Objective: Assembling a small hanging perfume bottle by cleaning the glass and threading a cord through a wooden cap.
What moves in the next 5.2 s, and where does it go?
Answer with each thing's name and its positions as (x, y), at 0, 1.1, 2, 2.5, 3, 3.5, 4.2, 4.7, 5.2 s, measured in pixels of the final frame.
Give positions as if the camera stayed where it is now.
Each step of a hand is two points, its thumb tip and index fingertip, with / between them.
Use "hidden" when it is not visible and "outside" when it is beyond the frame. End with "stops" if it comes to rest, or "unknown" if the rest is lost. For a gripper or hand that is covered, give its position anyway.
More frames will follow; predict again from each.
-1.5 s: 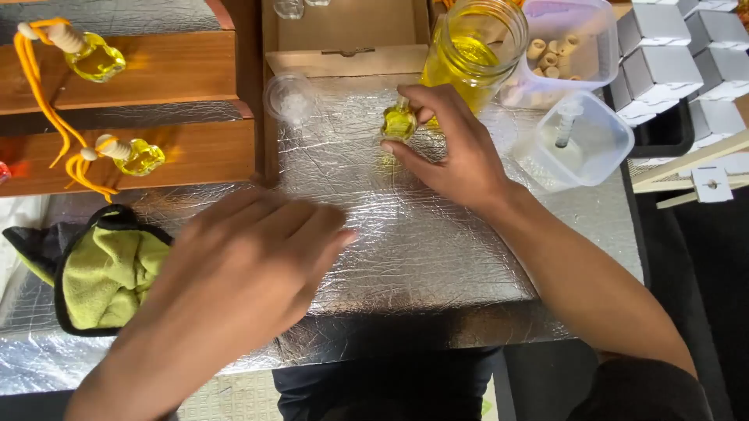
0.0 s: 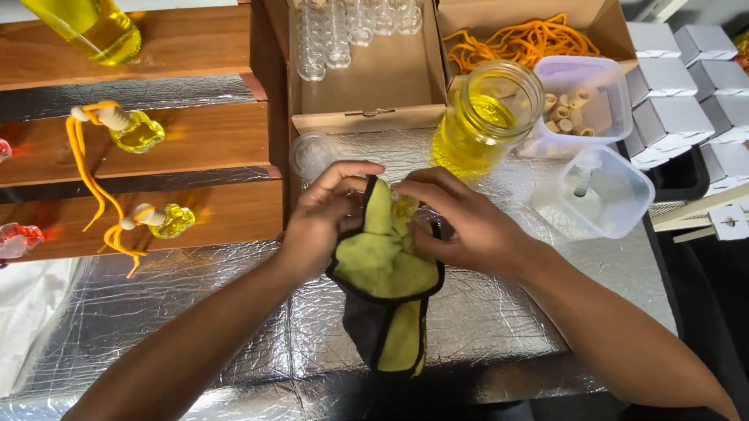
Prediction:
small glass perfume bottle with yellow liquid: (404, 208) (397, 218) hidden hidden (389, 214) (388, 217) (386, 220) (391, 217) (396, 213)
left hand: (353, 211)/(380, 169) (375, 203)/(383, 206) (385, 211)/(392, 201) (398, 219)/(394, 194) (368, 197)/(381, 210) (384, 199)/(394, 203) (353, 176)/(372, 214) (393, 218)/(403, 191) (375, 195)/(374, 205)
right hand: (414, 226)/(393, 183) (395, 230)/(398, 229) (395, 229)/(393, 218) (401, 223)/(401, 208) (407, 208)/(395, 195) (405, 219)/(396, 215) (413, 217)/(403, 213) (415, 214)/(401, 219) (423, 201)/(401, 207)

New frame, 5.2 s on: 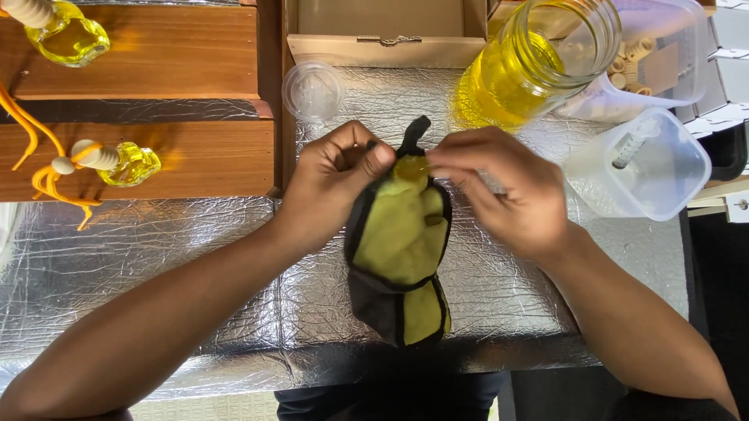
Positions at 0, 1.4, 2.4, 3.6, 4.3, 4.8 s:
small glass perfume bottle with yellow liquid: (411, 171) (422, 127) (420, 120) stops
green and dark gray cleaning cloth: (398, 246) (161, 250) (112, 261) stops
left hand: (390, 147)/(386, 158) (164, 298)/(181, 304) (409, 188)/(419, 185) (423, 212)/(458, 218) (419, 216)/(446, 219) (417, 215)/(444, 223)
right hand: (450, 159)/(425, 165) (441, 127)/(436, 121) (433, 149)/(436, 103) (604, 79)/(588, 80) (605, 79)/(597, 79) (683, 41)/(667, 27)

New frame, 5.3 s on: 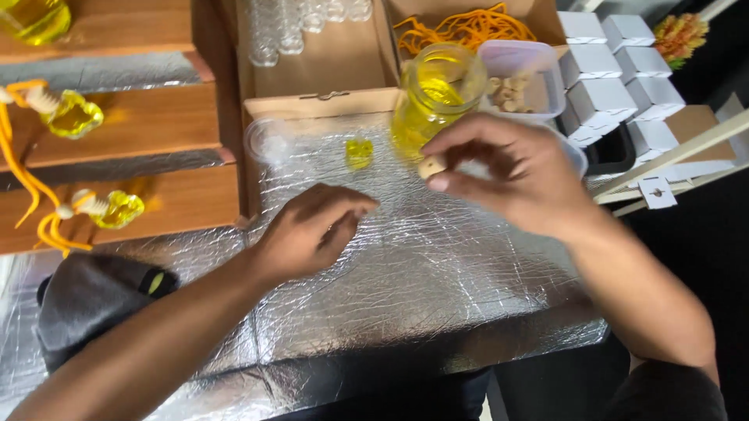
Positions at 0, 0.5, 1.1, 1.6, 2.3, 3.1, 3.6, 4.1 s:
small wooden bottle cap: (431, 167) (373, 201) (373, 205) (364, 198) hidden hidden (368, 207) (365, 208)
left hand: (352, 211)/(372, 208) (362, 210)/(365, 189) (366, 212)/(376, 203) (361, 206)/(364, 185) (372, 218)/(375, 200) (378, 215)/(380, 197) (373, 215)/(378, 201) (369, 218)/(372, 200)
right hand: (436, 186)/(429, 158) (378, 208)/(375, 187) (374, 215)/(371, 199) (371, 208)/(361, 194) (510, 102)/(501, 98) (461, 30)/(464, 33) unknown

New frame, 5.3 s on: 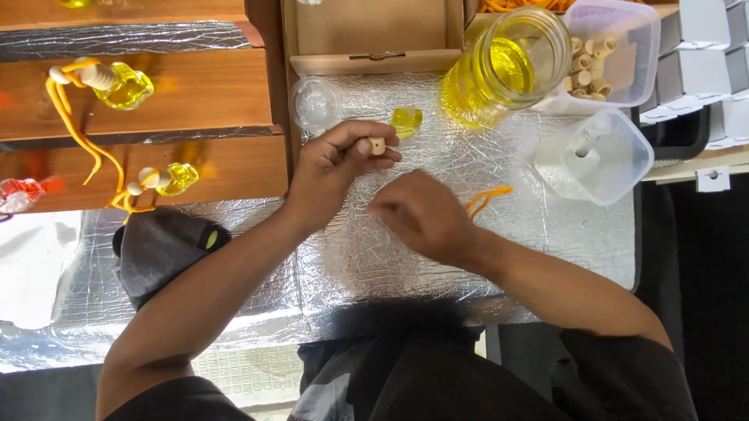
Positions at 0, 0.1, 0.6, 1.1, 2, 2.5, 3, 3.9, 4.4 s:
small wooden bottle cap: (377, 146) (379, 149) (382, 149) (378, 146) (383, 149) (391, 159) (391, 167) (386, 152) (395, 156)
orange cord: (480, 201) (497, 196) (505, 194) (507, 197) (507, 199) (429, 192) (423, 196) (412, 160) (421, 161)
left hand: (369, 137)/(390, 127) (374, 144)/(389, 128) (378, 149)/(389, 131) (377, 147)/(384, 129) (392, 157)/(385, 132) (395, 167)/(390, 146) (399, 173)/(390, 157) (395, 162)/(382, 140) (385, 156)/(388, 147)
right hand: (377, 213)/(371, 209) (396, 169)/(395, 158) (407, 148)/(404, 143) (401, 153)/(394, 144) (401, 147)/(401, 128) (405, 155)/(403, 150) (400, 162)/(397, 158) (398, 161)/(394, 136) (403, 158)/(400, 142)

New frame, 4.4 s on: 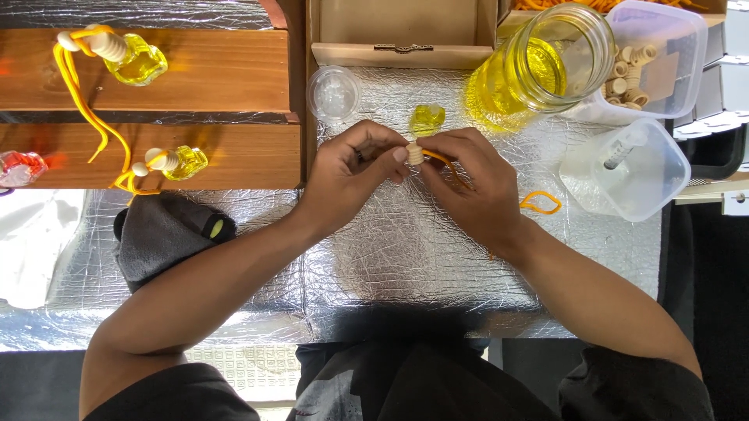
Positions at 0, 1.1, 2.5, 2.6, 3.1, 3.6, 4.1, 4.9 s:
small wooden bottle cap: (414, 154) (479, 120) (434, 155) (437, 153) (449, 141) (433, 157) (445, 143) (447, 145)
orange cord: (442, 161) (456, 124) (453, 153) (455, 150) (438, 145) (422, 158) (434, 140) (435, 143)
left hand: (404, 153)/(408, 144) (388, 156)/(393, 161) (414, 171)/(415, 181) (415, 176)/(416, 184) (419, 206)/(416, 211) (436, 224)/(413, 182) (433, 210)/(410, 185) (389, 169)/(376, 198)
right hand: (423, 157)/(422, 139) (478, 125)/(484, 102) (436, 159)/(433, 140) (440, 155)/(437, 136) (450, 145)/(450, 123) (428, 174)/(427, 149) (435, 158)/(443, 135) (441, 159)/(449, 135)

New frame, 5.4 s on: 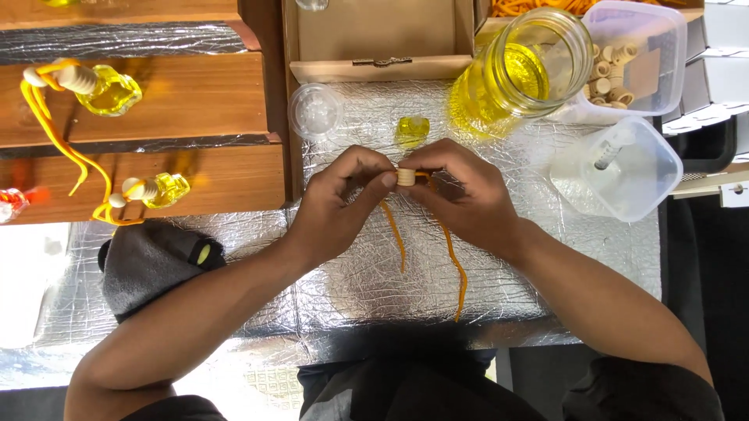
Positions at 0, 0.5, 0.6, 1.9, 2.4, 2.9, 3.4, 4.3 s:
small wooden bottle cap: (405, 178) (409, 171) (404, 171) (400, 192) (433, 145) (422, 155) (433, 145) (435, 143)
orange cord: (421, 177) (423, 169) (421, 170) (440, 227) (421, 195) (413, 207) (414, 203) (420, 218)
left hand: (393, 177)/(394, 173) (392, 178)/(394, 170) (396, 177)/(396, 170) (393, 185)/(390, 188) (420, 217)/(416, 211) (405, 199)/(429, 192) (415, 220)/(431, 217) (424, 262)/(427, 261)
right hand: (404, 185)/(400, 162) (410, 178)/(404, 153) (407, 181)/(401, 157) (403, 200)/(404, 182) (438, 154)/(442, 132) (426, 162)/(429, 141) (441, 146)/(441, 126) (434, 143)/(442, 126)

